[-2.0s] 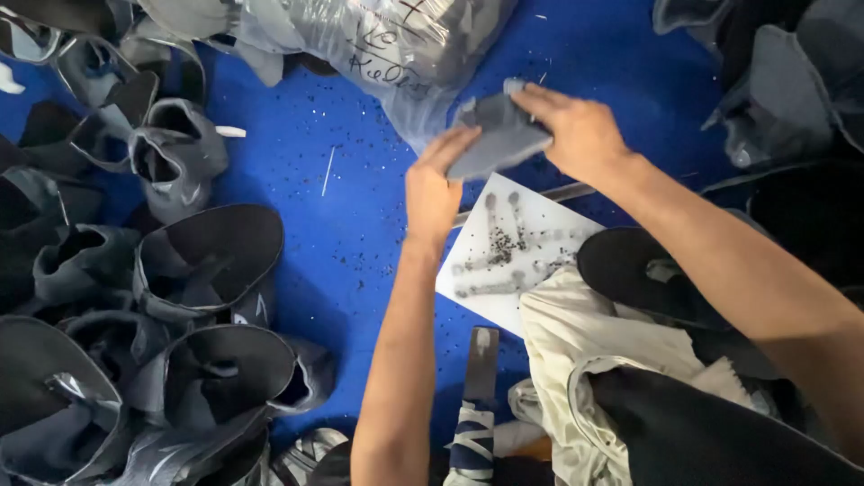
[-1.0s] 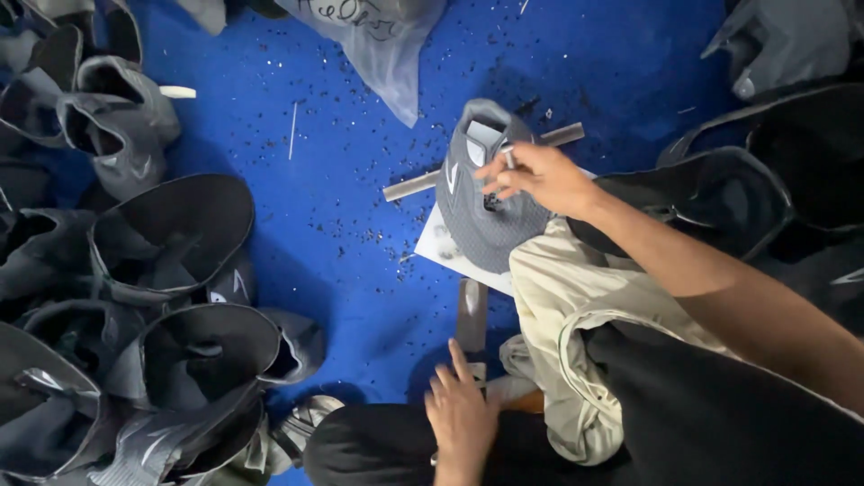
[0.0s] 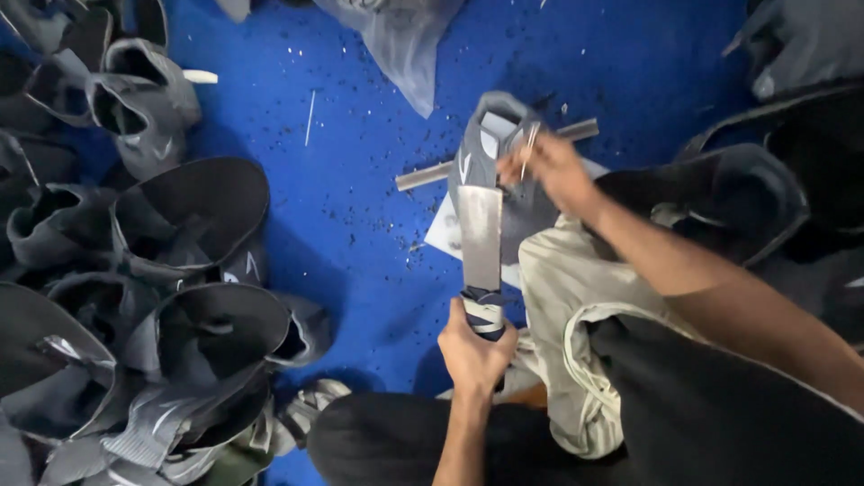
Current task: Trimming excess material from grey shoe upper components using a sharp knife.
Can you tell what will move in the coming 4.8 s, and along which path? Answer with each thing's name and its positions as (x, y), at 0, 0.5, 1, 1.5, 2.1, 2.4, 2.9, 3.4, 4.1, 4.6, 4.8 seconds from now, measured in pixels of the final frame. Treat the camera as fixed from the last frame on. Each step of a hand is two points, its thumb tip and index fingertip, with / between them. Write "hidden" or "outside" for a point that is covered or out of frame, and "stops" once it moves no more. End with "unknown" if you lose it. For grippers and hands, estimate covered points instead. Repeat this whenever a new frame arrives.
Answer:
flat metal blade with wrapped handle: (482, 267) (432, 384) (382, 405) (414, 252) (412, 245) (491, 199) (312, 364) (436, 253) (358, 367) (386, 255) (417, 374)
small metal punch: (528, 149) (513, 172) (512, 142) (515, 133) (515, 117) (503, 138) (483, 171) (490, 149) (492, 146) (489, 132) (491, 139)
left hand: (504, 314)/(479, 306) (500, 301)/(475, 302) (498, 307)/(457, 305) (502, 305)/(448, 290) (501, 298)/(452, 287) (512, 263)/(477, 243) (468, 363)/(423, 366) (489, 310)/(460, 308) (481, 311)/(436, 305) (474, 301)/(441, 297) (477, 280)/(446, 275)
right hand: (516, 157)/(509, 164) (510, 182)/(503, 184) (507, 156)/(499, 159) (506, 134)/(500, 138) (507, 114)/(501, 120) (504, 134)/(496, 132) (473, 179)/(469, 183) (480, 155)/(476, 167) (484, 146)/(479, 153) (482, 127)/(477, 135) (482, 153)/(476, 152)

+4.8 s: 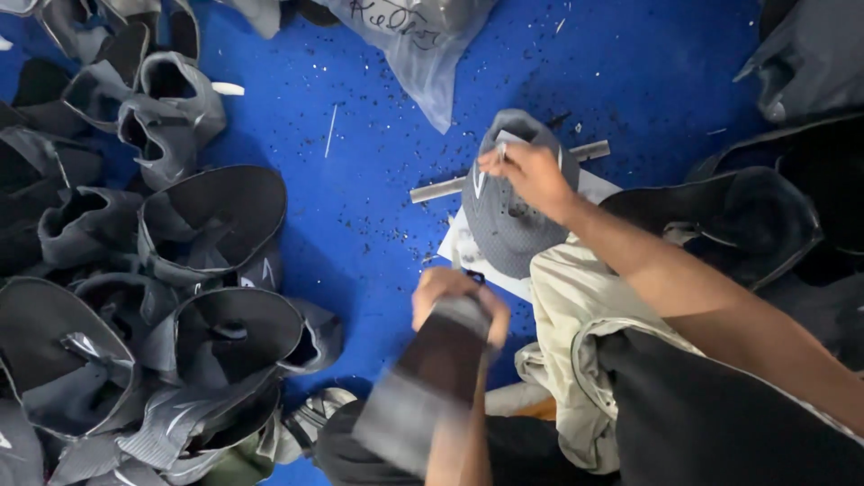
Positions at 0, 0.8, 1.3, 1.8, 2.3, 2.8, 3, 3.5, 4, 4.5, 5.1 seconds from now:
grey shoe upper: (517, 196) (517, 196) (512, 190) outside hidden hidden hidden hidden hidden hidden hidden
grey shoe upper: (722, 223) (722, 223) (677, 234) (664, 220) (520, 277) (522, 229) (493, 108) (515, 188) (519, 188) stops
flat metal blade with wrapped handle: (432, 378) (471, 264) (472, 371) (472, 371) (472, 371) (472, 371) (472, 371) (472, 371) (472, 371) (477, 357) (518, 244)
small metal punch: (502, 154) (528, 135) (686, 195) (779, 190) hidden hidden hidden hidden (582, 217) (530, 176) (528, 161)
left hand: (488, 290)/(458, 284) (499, 328)/(474, 307) (497, 198)/(458, 193) (397, 259)/(394, 249) (489, 297)/(490, 270) (495, 214)/(490, 199) (451, 129)/(465, 86) (491, 257)/(510, 221) (519, 286)/(524, 251) (506, 408)/(462, 371) (530, 310)/(498, 289)
right hand: (493, 166)/(488, 166) (521, 135)/(515, 137) (677, 196)/(683, 168) (725, 190)/(740, 182) (564, 235)/(550, 203) (548, 184)/(551, 154) (524, 102)/(511, 58) (574, 248)/(541, 207) (572, 222)/(558, 211) (522, 175)/(518, 177) (532, 202)/(516, 193)

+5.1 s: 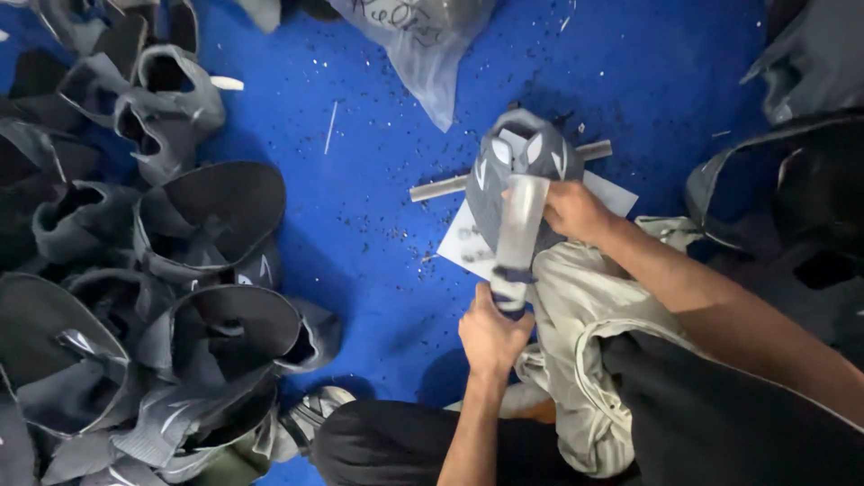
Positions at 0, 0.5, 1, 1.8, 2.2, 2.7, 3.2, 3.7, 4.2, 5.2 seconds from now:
flat metal blade with wrapped handle: (517, 246) (348, 415) (437, 249) (506, 232) (398, 257) (462, 276) (419, 409) (374, 428) (409, 277) (407, 231)
small metal punch: (528, 160) (527, 148) (531, 147) (528, 156) (534, 124) (544, 130) (497, 191) (503, 163) (506, 148) (505, 118)
left hand: (528, 311)/(496, 290) (507, 324)/(462, 323) (515, 307)/(476, 301) (518, 278)/(495, 276) (516, 295)/(473, 286) (500, 325)/(472, 318) (495, 311)/(462, 308) (495, 329)/(443, 322) (498, 302)/(460, 299) (483, 286)/(453, 281)
right hand: (532, 202)/(516, 192) (522, 164)/(517, 170) (525, 146)/(519, 152) (525, 163)/(515, 157) (525, 119)/(524, 124) (536, 118)/(530, 123) (496, 198)/(489, 198) (497, 168)/(493, 173) (501, 148)/(497, 152) (499, 116)/(493, 123)

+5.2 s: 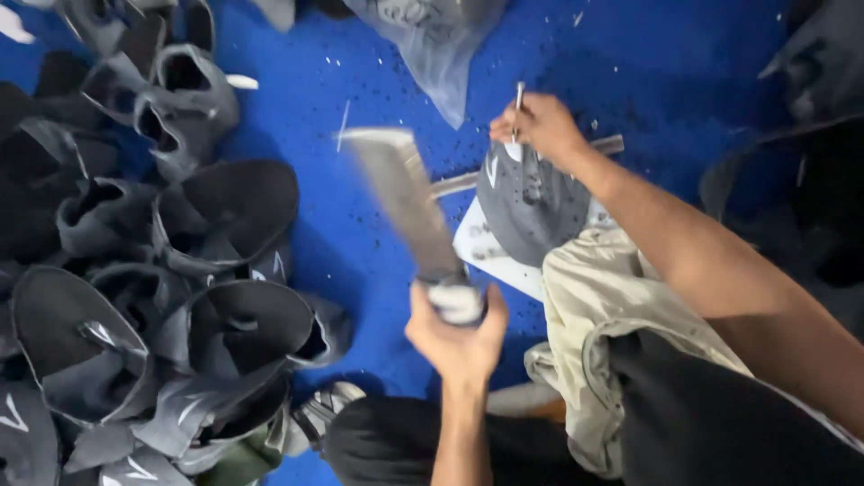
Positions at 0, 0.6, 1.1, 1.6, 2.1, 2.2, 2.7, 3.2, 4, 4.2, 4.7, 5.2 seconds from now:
grey shoe upper: (532, 196) (532, 196) (540, 133) hidden hidden hidden hidden hidden hidden hidden hidden hidden
grey shoe upper: hidden outside outside (582, 170) (533, 219) (525, 173) (528, 190) (511, 143) (532, 191) (534, 192) (534, 184) (534, 184)
flat metal blade with wrapped handle: (419, 227) (469, 333) (474, 338) (481, 344) (491, 354) (491, 354) (491, 354) (491, 354) (491, 354) (491, 354) (491, 354) (486, 348)
small metal punch: (517, 115) (612, 102) outside (612, 220) hidden hidden hidden (629, 161) (605, 162) (598, 162) (581, 163) (542, 171)
white square cutting board: (539, 232) (539, 232) (539, 232) (539, 232) (539, 232) (539, 232) (539, 232) (554, 211) (548, 219) stops
left hand: (493, 282)/(463, 277) (489, 374)/(452, 358) (491, 129)/(471, 126) (486, 266)/(474, 247) (504, 214)/(491, 204) (492, 166)/(486, 155) (493, 256)/(508, 211) (479, 206)/(452, 172) (515, 261)/(542, 224) (523, 265)/(545, 233) (530, 311)/(520, 272) (516, 400)/(474, 359)
right hand: (511, 113)/(505, 120) (605, 95)/(592, 96) outside (608, 227)/(617, 208) (566, 210)/(574, 181) (552, 162)/(557, 136) (606, 203)/(568, 162) (642, 167)/(622, 149) (603, 233)/(573, 200) (604, 254)/(569, 217) (571, 175)/(570, 180) (537, 176)/(532, 179)

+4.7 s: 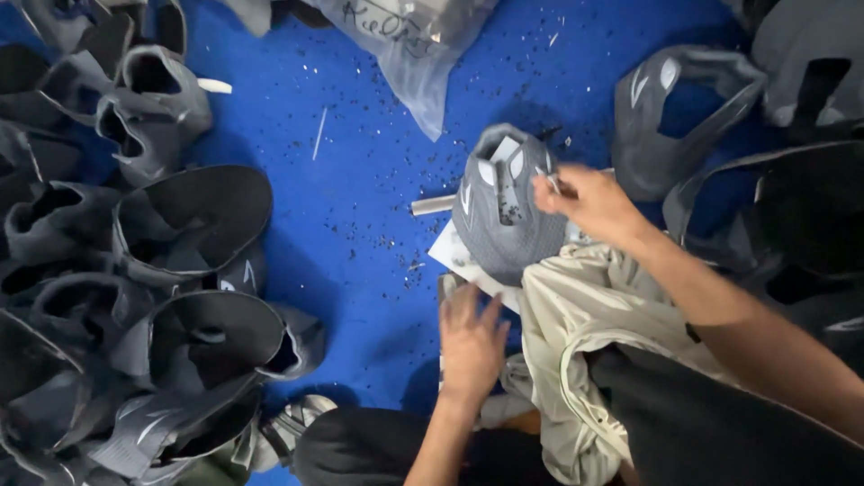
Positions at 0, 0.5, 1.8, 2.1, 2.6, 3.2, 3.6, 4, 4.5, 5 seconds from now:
flat metal blade with wrapped handle: (450, 351) (456, 371) (422, 435) (455, 273) (497, 245) (398, 433) (424, 244) (430, 298) (408, 300) (457, 278)
small metal punch: (552, 182) (515, 189) (513, 198) (530, 139) (521, 150) (511, 164) (517, 138) (509, 149) (479, 188) (481, 181)
left hand: (503, 327)/(493, 289) (489, 417)/(447, 375) (501, 331)/(472, 327) (495, 323)/(470, 314) (512, 306)/(481, 287) (496, 317)/(461, 314) (491, 309)/(456, 300) (502, 266)/(470, 255) (478, 347)/(445, 343) (487, 326)/(461, 316)
right hand: (542, 194)/(542, 198) (510, 194)/(505, 197) (515, 200)/(502, 202) (518, 149)/(513, 156) (515, 191)/(497, 186) (505, 176)/(497, 175) (513, 128)/(509, 135) (507, 157)/(500, 157) (477, 193)/(471, 194) (484, 211)/(482, 207)

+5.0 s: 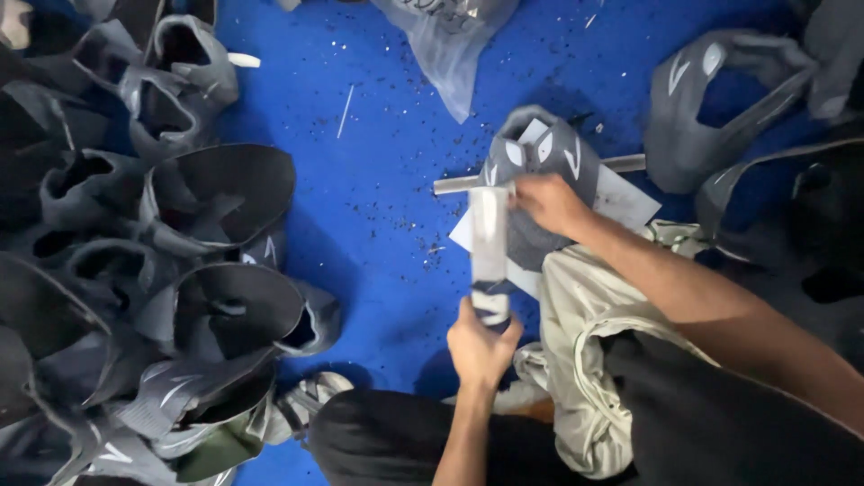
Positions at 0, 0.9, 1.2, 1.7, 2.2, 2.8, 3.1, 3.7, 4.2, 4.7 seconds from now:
grey shoe upper: (537, 186) (537, 186) (537, 186) (537, 186) (537, 186) (537, 186) (566, 142) hidden hidden hidden
grey shoe upper: (721, 105) (721, 105) (721, 105) (721, 105) (721, 105) (725, 108) (713, 101) (541, 255) (557, 92) (538, 165)
flat metal blade with wrapped handle: (490, 259) (335, 363) (488, 244) (502, 219) (418, 399) (492, 362) stops
small metal punch: (513, 166) (518, 155) (512, 164) (515, 150) (518, 135) (750, 109) (709, 114) (579, 231) (578, 181) (577, 144)
left hand: (512, 312)/(486, 301) (504, 326)/(465, 320) (515, 292)/(487, 285) (514, 282)/(484, 279) (504, 292)/(466, 282) (479, 296)/(443, 271) (528, 145)/(496, 128) (523, 275)/(524, 229) (509, 137)/(529, 105) (502, 229)/(532, 187)
right hand: (514, 197)/(512, 193) (510, 153)/(505, 161) (509, 173)/(502, 167) (514, 167)/(502, 156) (519, 140)/(510, 143) (713, 115)/(712, 99) (700, 117)/(706, 108) (567, 250)/(543, 232) (585, 113)/(565, 57) (598, 191)/(563, 153)

